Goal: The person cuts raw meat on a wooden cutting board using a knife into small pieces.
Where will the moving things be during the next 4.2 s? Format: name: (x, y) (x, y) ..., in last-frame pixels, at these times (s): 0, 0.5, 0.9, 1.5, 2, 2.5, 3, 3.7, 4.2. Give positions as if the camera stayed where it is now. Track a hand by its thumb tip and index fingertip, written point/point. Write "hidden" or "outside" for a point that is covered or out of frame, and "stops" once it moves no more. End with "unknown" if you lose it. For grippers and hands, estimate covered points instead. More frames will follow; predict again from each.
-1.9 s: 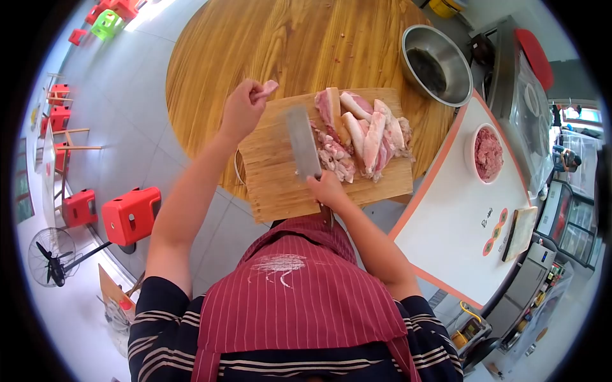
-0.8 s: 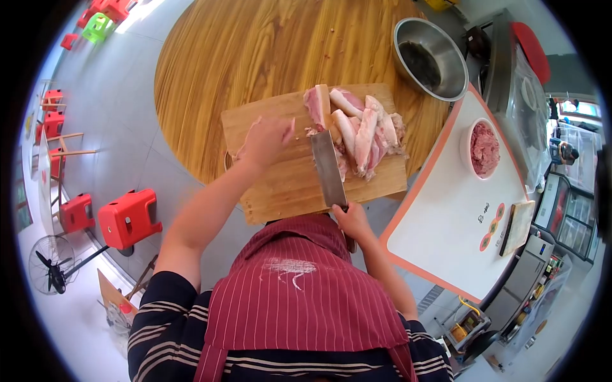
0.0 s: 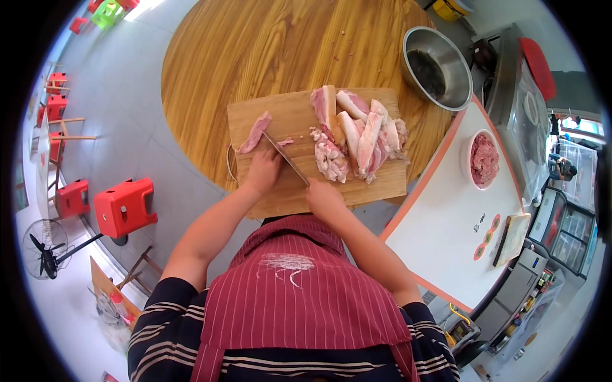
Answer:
steel cleaver: (290, 161) (306, 132) (306, 134) (304, 130) (291, 132) (289, 150) (287, 105) (277, 107) (254, 108)
long strip of lean meat: (255, 133) (260, 120) (262, 129) (265, 138) (274, 129) (274, 127) (274, 126) (273, 127) (261, 129)
short scrap of lean meat: (284, 142) (287, 124) hidden hidden hidden hidden hidden hidden hidden
left hand: (279, 164)/(281, 157) (276, 128)/(282, 121) (257, 143)/(253, 138) (254, 145)/(254, 145) (275, 139)/(278, 132) (276, 137)/(279, 126) (275, 136)/(277, 130) (275, 139)/(277, 133) (273, 136)/(274, 128)
right hand: (311, 192)/(312, 188) (314, 165)/(317, 161) (313, 165)/(322, 163) (313, 167)/(317, 157) (300, 166)/(307, 155) (304, 186)/(312, 174) (294, 136)/(301, 136) (288, 137)/(294, 130) (273, 137)/(276, 137)

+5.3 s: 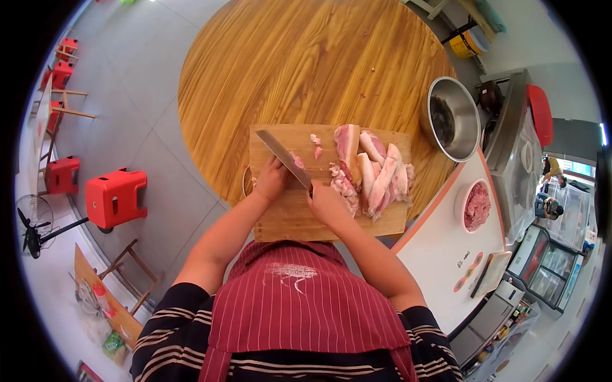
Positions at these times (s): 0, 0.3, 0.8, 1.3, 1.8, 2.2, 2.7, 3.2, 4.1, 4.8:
steel cleaver: (287, 160) (291, 154) (278, 143) (274, 152) (287, 163) (289, 157) (284, 122) (268, 147) (282, 148) (286, 169)
left hand: (291, 170)/(295, 163) (290, 171)/(294, 164) (291, 170)/(292, 162) (288, 173)/(291, 165) (288, 172)/(291, 163) (286, 175)/(289, 166) (287, 172)/(289, 165) (287, 175)/(289, 166) (283, 175)/(285, 167) (283, 176)/(284, 168)
right hand: (308, 193)/(313, 188) (303, 178)/(308, 175) (293, 165)/(297, 157) (295, 182)/(301, 178) (306, 198)/(313, 187) (301, 179)/(305, 171) (295, 154)/(301, 149) (287, 164)/(293, 156) (298, 180)/(305, 170) (302, 193)/(309, 190)

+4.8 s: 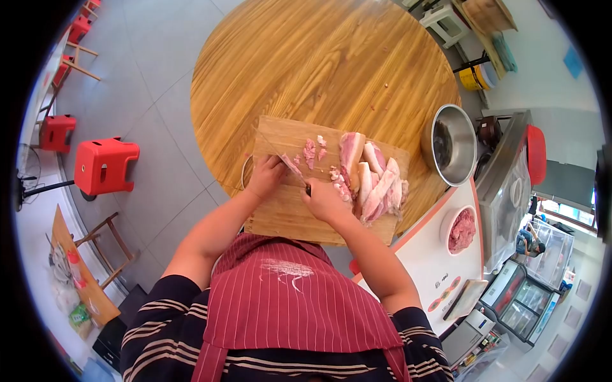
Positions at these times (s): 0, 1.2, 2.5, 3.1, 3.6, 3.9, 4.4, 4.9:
steel cleaver: (290, 164) (317, 125) (294, 151) (294, 153) (294, 130) (275, 135) (284, 148) (289, 155)
long strip of lean meat: (286, 161) (284, 148) hidden hidden (289, 147) hidden hidden hidden
left hand: (284, 171)/(287, 163) (284, 154)/(287, 149) (290, 154)/(293, 145) (288, 155)/(291, 149) (288, 155)/(290, 148) (287, 157)/(290, 149) stops
right hand: (302, 190)/(308, 188) (328, 162)/(328, 160) (312, 187)/(318, 183) (312, 186)/(317, 181) (307, 161)/(311, 160) (295, 158)/(300, 155) (301, 181)/(307, 176) (306, 186)/(310, 181)

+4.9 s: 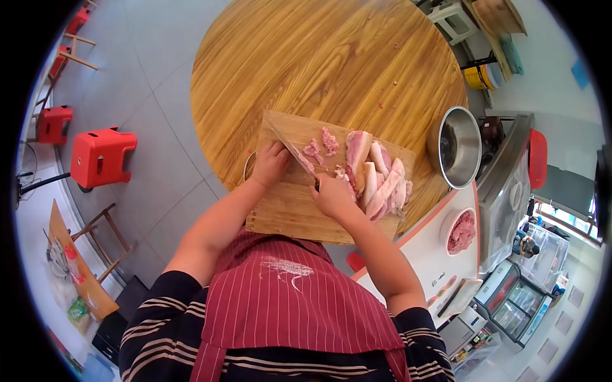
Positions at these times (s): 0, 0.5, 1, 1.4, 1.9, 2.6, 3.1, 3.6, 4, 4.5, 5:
steel cleaver: (295, 153) (296, 141) (298, 116) (274, 130) (283, 146) (272, 133) (274, 144) (279, 137) (273, 108) (278, 116) (313, 152)
left hand: (288, 157)/(292, 150) (287, 158)/(290, 151) (288, 156)/(291, 150) (285, 157)/(287, 151) (284, 157)/(286, 150) (280, 159)/(282, 153) (278, 158)/(282, 153) (274, 159)/(277, 153) (275, 158)/(277, 151) (273, 155)/(274, 152) (306, 150)/(312, 140)
right hand: (311, 185)/(316, 180) (308, 169)/(313, 163) (304, 152)/(310, 153) (291, 161)/(296, 155) (302, 179)/(306, 176) (288, 169)/(291, 156) (294, 176)/(299, 173) (291, 172)/(297, 168) (282, 144)/(287, 144) (288, 150)/(295, 151) (333, 176)/(341, 175)

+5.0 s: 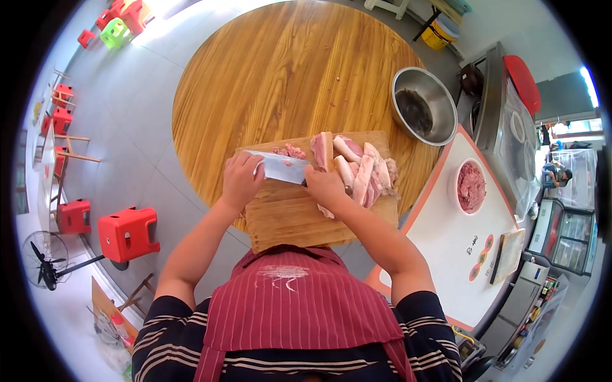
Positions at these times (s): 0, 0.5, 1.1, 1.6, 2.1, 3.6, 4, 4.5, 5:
steel cleaver: (280, 168) (284, 213) (318, 230) (326, 218) (331, 217) (248, 197) (249, 175) (325, 171) (364, 225)
pork chunk with skin and fat: (322, 150) (322, 150) (324, 157) (281, 171) (273, 215) (268, 217) (254, 234) (293, 228) (293, 228)
trimmed slice of lean pork: hidden hidden hidden hidden hidden hidden (285, 210) (276, 190) (266, 169)
left hand: (263, 167)/(264, 157) (292, 155)/(293, 149) (315, 166)/(317, 160) (282, 163)/(282, 167) (277, 233)/(276, 233) (280, 234)/(282, 225) (256, 246)/(253, 239) (296, 224)/(298, 219) (267, 175)/(263, 172)
right hand: (306, 182)/(313, 178) (319, 229)/(325, 220) (333, 261)/(344, 254) (333, 250)/(337, 246) (345, 245)/(350, 245) (268, 213)/(274, 212) (272, 198)/(279, 196) (337, 210)/(340, 207) (364, 259)/(366, 260)

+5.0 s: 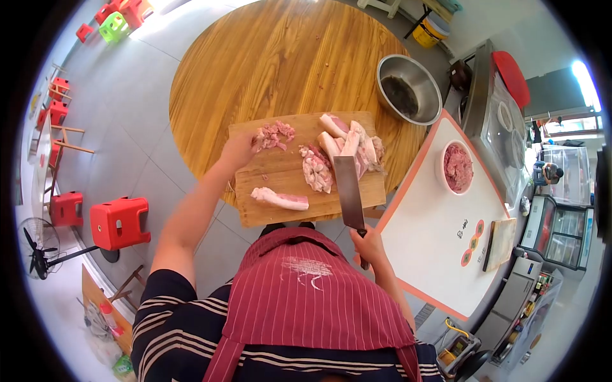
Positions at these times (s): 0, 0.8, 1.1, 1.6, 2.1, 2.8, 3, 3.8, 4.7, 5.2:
steel cleaver: (350, 196) (319, 186) (315, 190) (312, 184) (309, 203) (311, 200) (292, 175) (296, 184) (302, 191) (297, 187)
pork chunk with skin and fat: (280, 200) (285, 193) (278, 201) (287, 192) (285, 192) (287, 190) (262, 207) stops
left hand: (256, 148)/(253, 145) (278, 202)/(279, 188) (267, 218)/(267, 201) (293, 196)/(295, 187) (298, 193)/(300, 185) stops
right hand: (351, 230)/(354, 233) (336, 217)/(336, 212) (334, 219)/(334, 204) (327, 214)/(329, 207) (327, 236)/(333, 228) (326, 229)/(331, 226) (307, 200)/(312, 200) (313, 213)/(319, 210) (323, 221)/(329, 218) (316, 217)/(321, 216)

